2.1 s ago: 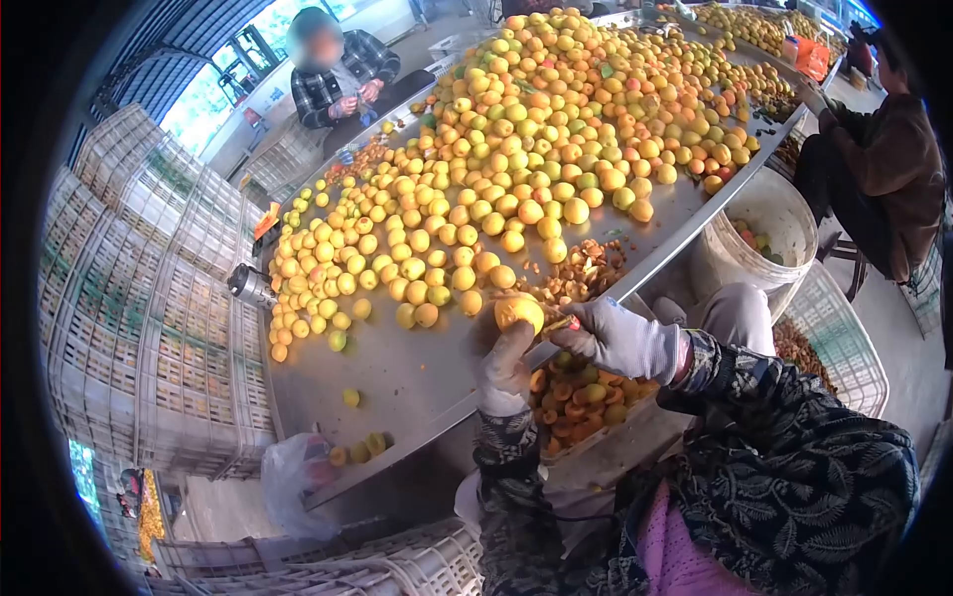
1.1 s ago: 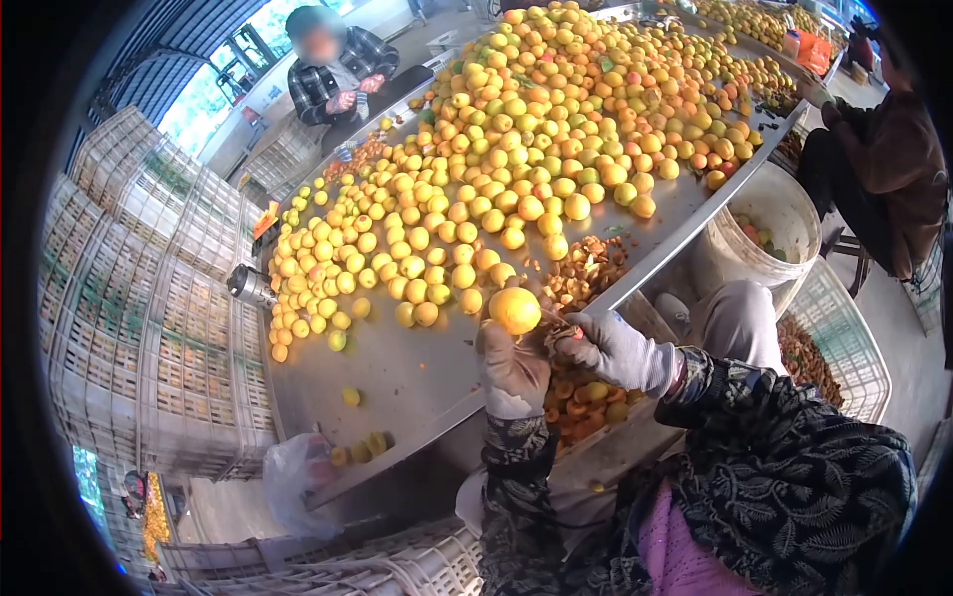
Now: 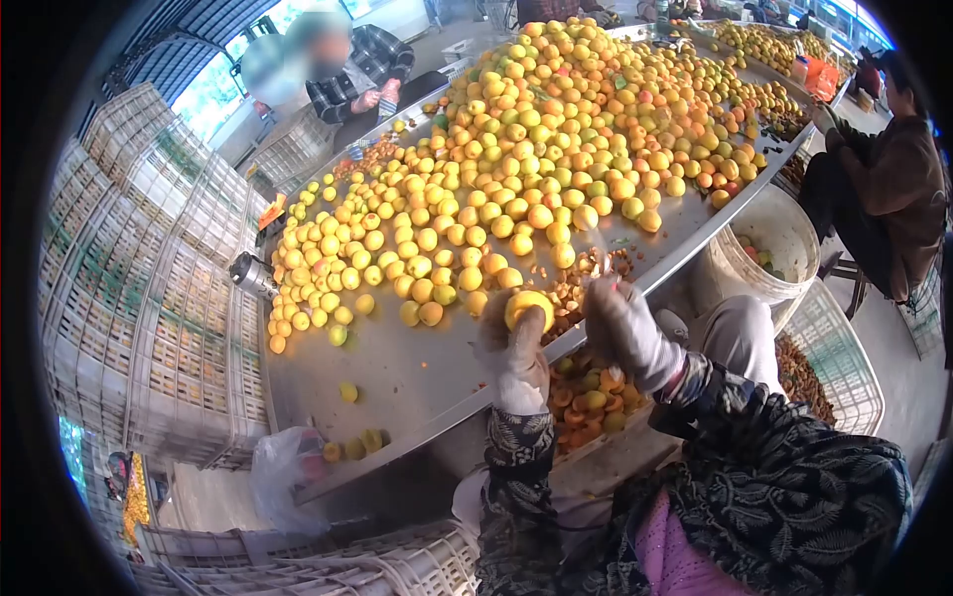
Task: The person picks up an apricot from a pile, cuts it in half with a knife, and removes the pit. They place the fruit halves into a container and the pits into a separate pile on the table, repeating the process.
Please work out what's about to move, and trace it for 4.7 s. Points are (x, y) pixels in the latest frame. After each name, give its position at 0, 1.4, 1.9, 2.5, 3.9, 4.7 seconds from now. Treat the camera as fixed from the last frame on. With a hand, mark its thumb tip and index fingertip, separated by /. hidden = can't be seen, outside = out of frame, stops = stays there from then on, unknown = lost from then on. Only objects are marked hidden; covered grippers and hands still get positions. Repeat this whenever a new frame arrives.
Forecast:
red-handled curved knife: (603, 265) (548, 294) (566, 246) (584, 337) (576, 342) (564, 342)
yellow apricot: (529, 311) hidden (565, 312) (553, 335) (559, 346) (542, 339)
left hand: (541, 311)/(515, 287) (528, 305)/(555, 310) (591, 326)/(550, 289) (569, 345)/(542, 320) (552, 364)/(555, 322) (539, 357)/(544, 321)
right hand: (586, 296)/(585, 314) (553, 308)/(560, 306) (561, 265)/(553, 269) (602, 358)/(597, 338) (594, 361)/(594, 356) (571, 357)/(575, 352)

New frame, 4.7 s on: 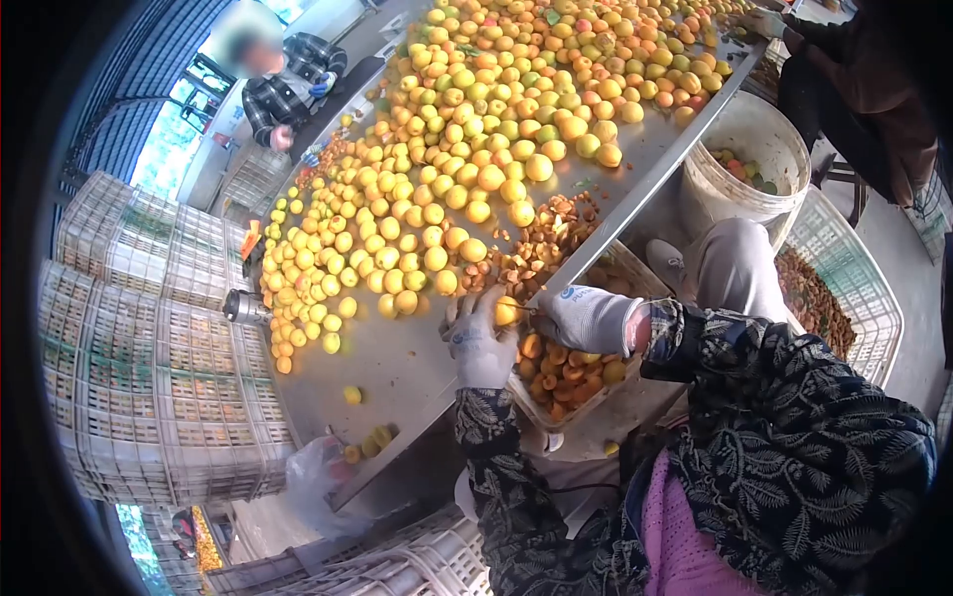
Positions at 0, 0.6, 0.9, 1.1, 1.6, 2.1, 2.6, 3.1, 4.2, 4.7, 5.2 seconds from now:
red-handled curved knife: (529, 310) (532, 323) (524, 332) (524, 333) (561, 290) (527, 230) (515, 245) (468, 283) (535, 193) (488, 234) (482, 210)
yellow apricot: (506, 311) (511, 318) (507, 327) (502, 327) (474, 321) (542, 293) hidden hidden (512, 308) (531, 325) (523, 332)
left hand: (507, 330)/(503, 293) (518, 335)/(498, 305) (513, 342)/(505, 307) (513, 338)/(498, 308) (495, 320)/(467, 301) (548, 302)/(519, 272) (524, 303)/(510, 282) (462, 300)/(494, 282) (483, 294)/(504, 279) (532, 301)/(513, 281) (529, 316)/(511, 283)
right hand: (537, 325)/(544, 317) (551, 338)/(553, 328) (539, 349)/(539, 334) (548, 347)/(541, 327) (561, 313)/(563, 297) (530, 269)/(522, 263) (508, 270)/(519, 274) (480, 292)/(497, 283) (503, 227)/(502, 247) (459, 259)/(466, 276) (462, 242)/(472, 268)

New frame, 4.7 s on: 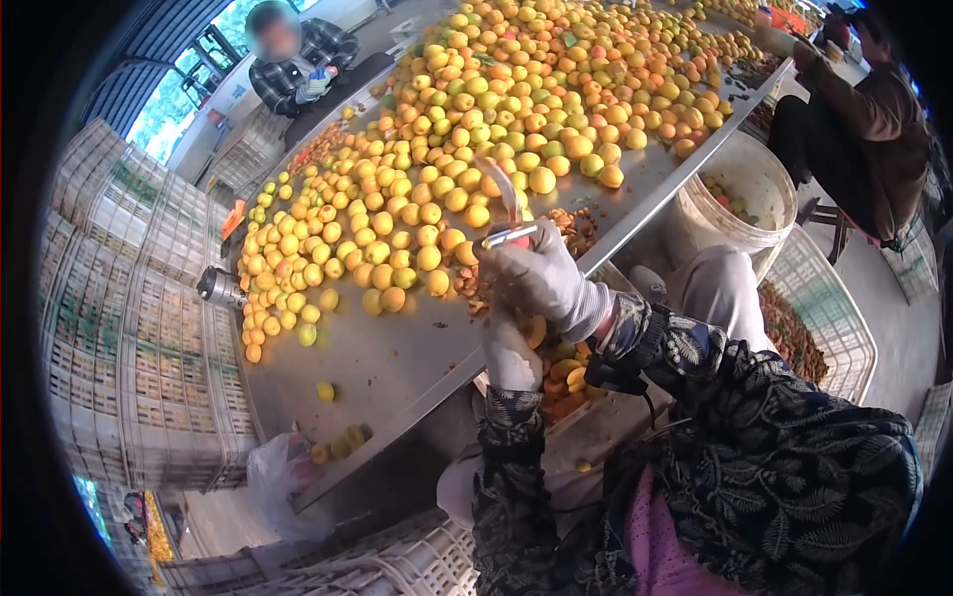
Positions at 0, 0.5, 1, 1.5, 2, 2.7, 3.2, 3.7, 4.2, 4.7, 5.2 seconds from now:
red-handled curved knife: (511, 226) (510, 201) (558, 188) (493, 270) (503, 217) (525, 205) (526, 214) (496, 231) (499, 243) (510, 224) (490, 296)
yellow apricot: (532, 328) (527, 332) (515, 307) hidden hidden (535, 325) (522, 316) (519, 321) (517, 326) (515, 331) (494, 313)
left hand: (536, 303)/(517, 283) (534, 316)/(520, 281) (501, 296)/(506, 274) (507, 306)/(509, 286) (493, 297)/(498, 287) (537, 321)/(538, 298) (529, 299)/(520, 282) (487, 306)/(499, 290) (486, 300)/(495, 279) (532, 318)/(515, 299) (456, 297)/(474, 282)
right hand: (479, 247)/(482, 266) (485, 230)/(491, 257) (526, 200)/(523, 228) (473, 273)/(475, 269) (470, 237)/(475, 259) (497, 243)/(519, 259) (492, 231)/(489, 240) (473, 244)/(472, 257) (475, 256)/(475, 271) (490, 253)/(507, 276) (498, 328)/(492, 301)

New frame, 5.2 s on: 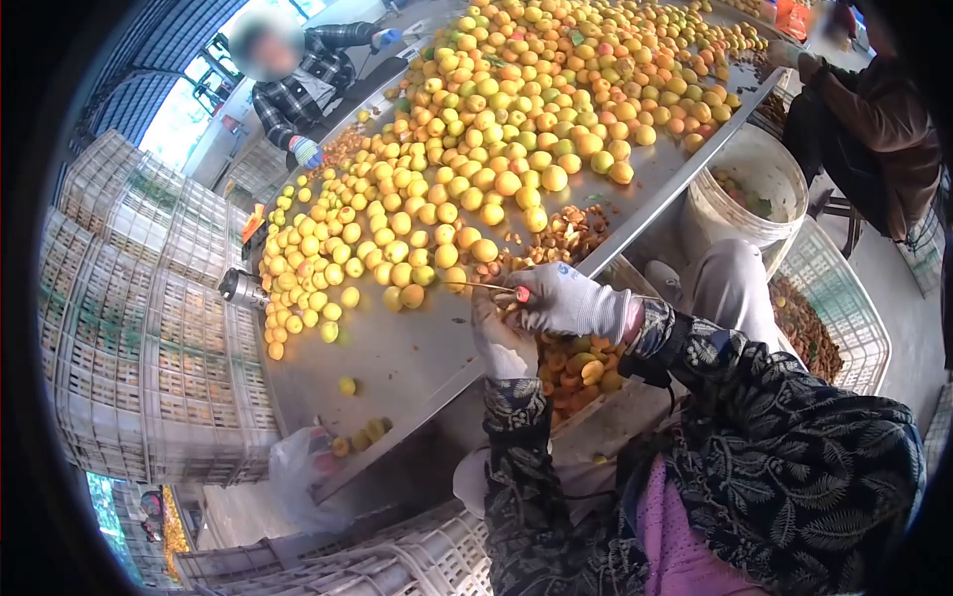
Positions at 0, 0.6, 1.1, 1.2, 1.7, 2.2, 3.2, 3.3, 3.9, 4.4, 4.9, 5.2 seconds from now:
red-handled curved knife: (503, 291) (555, 231) (499, 225) (491, 231) (519, 224) (516, 244) (520, 274) (522, 275) (521, 241) (523, 219) (516, 276) (523, 284)
yellow apricot: (535, 219) (535, 219) (525, 217) (524, 218) (500, 259) (504, 271) (479, 273) (479, 272) (502, 275) (481, 271) (480, 273) (485, 280)
left hand: (472, 292)/(489, 278) (529, 296)/(549, 296) (499, 281)/(510, 275) (481, 278)/(494, 268) (489, 269)/(485, 239) (490, 273)/(495, 252) (463, 280)/(482, 255) (463, 281)/(478, 253) (518, 284)/(492, 254) (473, 282)/(466, 253) (461, 287)/(481, 259) (470, 293)/(483, 264)
right hand: (511, 321)/(506, 295) (553, 248)/(555, 244) (528, 229)/(523, 211) (524, 231)/(521, 211) (513, 241)/(512, 256) (526, 258)/(517, 261) (528, 293)/(539, 285) (526, 295)/(538, 286) (521, 264)/(527, 267) (522, 242)/(528, 228) (524, 294)/(530, 284) (528, 303)/(522, 289)

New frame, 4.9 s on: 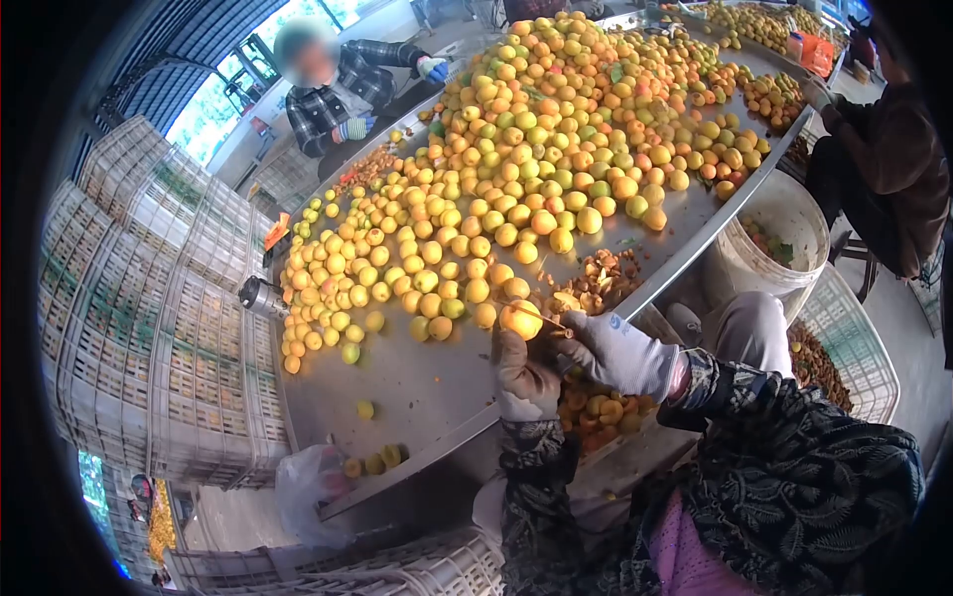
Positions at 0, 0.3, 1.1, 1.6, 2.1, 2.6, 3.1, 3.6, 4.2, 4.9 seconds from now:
red-handled curved knife: (554, 323) (560, 332) (584, 345) (592, 356) (605, 349) (609, 290) (595, 284) (614, 263) (604, 280) (594, 256)
yellow apricot: (520, 319) (525, 327) (554, 343) (554, 356) (561, 347) (564, 336) (580, 334) (572, 342) (595, 338) (564, 338)
left hand: (501, 332)/(521, 304) (511, 339)/(524, 310) (564, 354)/(552, 324) (571, 366)/(557, 333) (569, 355)/(558, 318) (584, 334)/(569, 323) (569, 332)/(564, 313) (544, 327)/(583, 323) (600, 335)/(580, 320) (586, 345)/(570, 323)
right hand: (562, 343)/(567, 331) (565, 352)/(559, 336) (585, 365)/(570, 343) (588, 376)/(576, 358) (596, 371)/(594, 378) (609, 297)/(603, 316) (580, 323)/(585, 308) (596, 312)/(589, 293) (589, 301)/(584, 301) (586, 266)/(584, 264)

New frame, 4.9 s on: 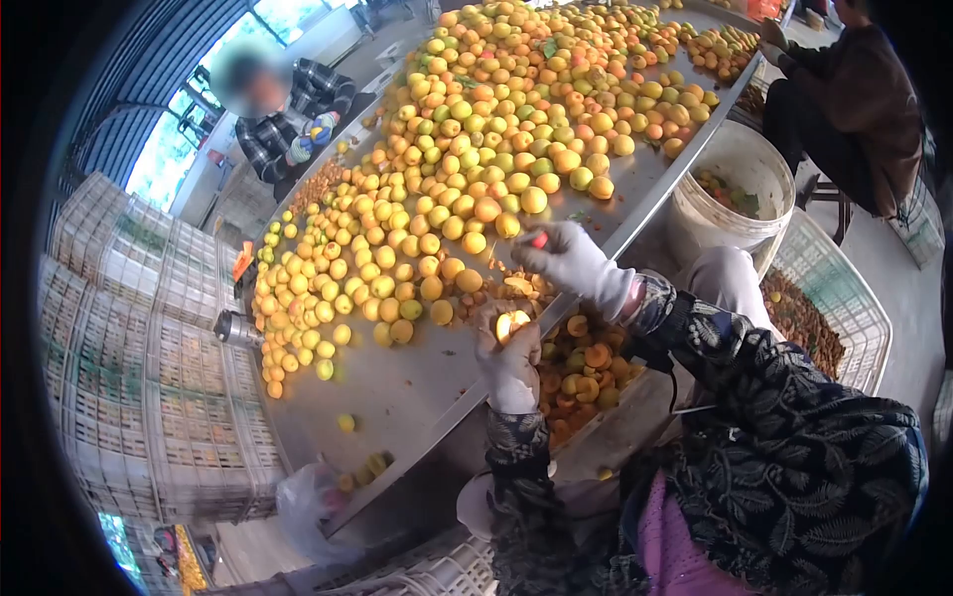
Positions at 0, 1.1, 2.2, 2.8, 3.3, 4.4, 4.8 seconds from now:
red-handled curved knife: (529, 237) (488, 202) (435, 264) (477, 295) (477, 303) (511, 314) (520, 317)
yellow apricot: (512, 325) (491, 336) hidden hidden hidden hidden hidden
yellow-orange apricot: (469, 280) (469, 280) (439, 288) (472, 321) (473, 324) (478, 312) (478, 318)
left hand: (536, 329)/(516, 309) (478, 315)/(489, 303) (431, 327)/(437, 315) (435, 325)/(465, 293) (447, 320)/(469, 308) (449, 326)/(467, 298) (477, 325)/(476, 300)
right hand: (521, 248)/(520, 246) (467, 224)/(476, 235) (447, 301)/(446, 277) (487, 312)/(487, 310) (485, 319)/(486, 309) (517, 333)/(511, 311) (526, 337)/(512, 324)

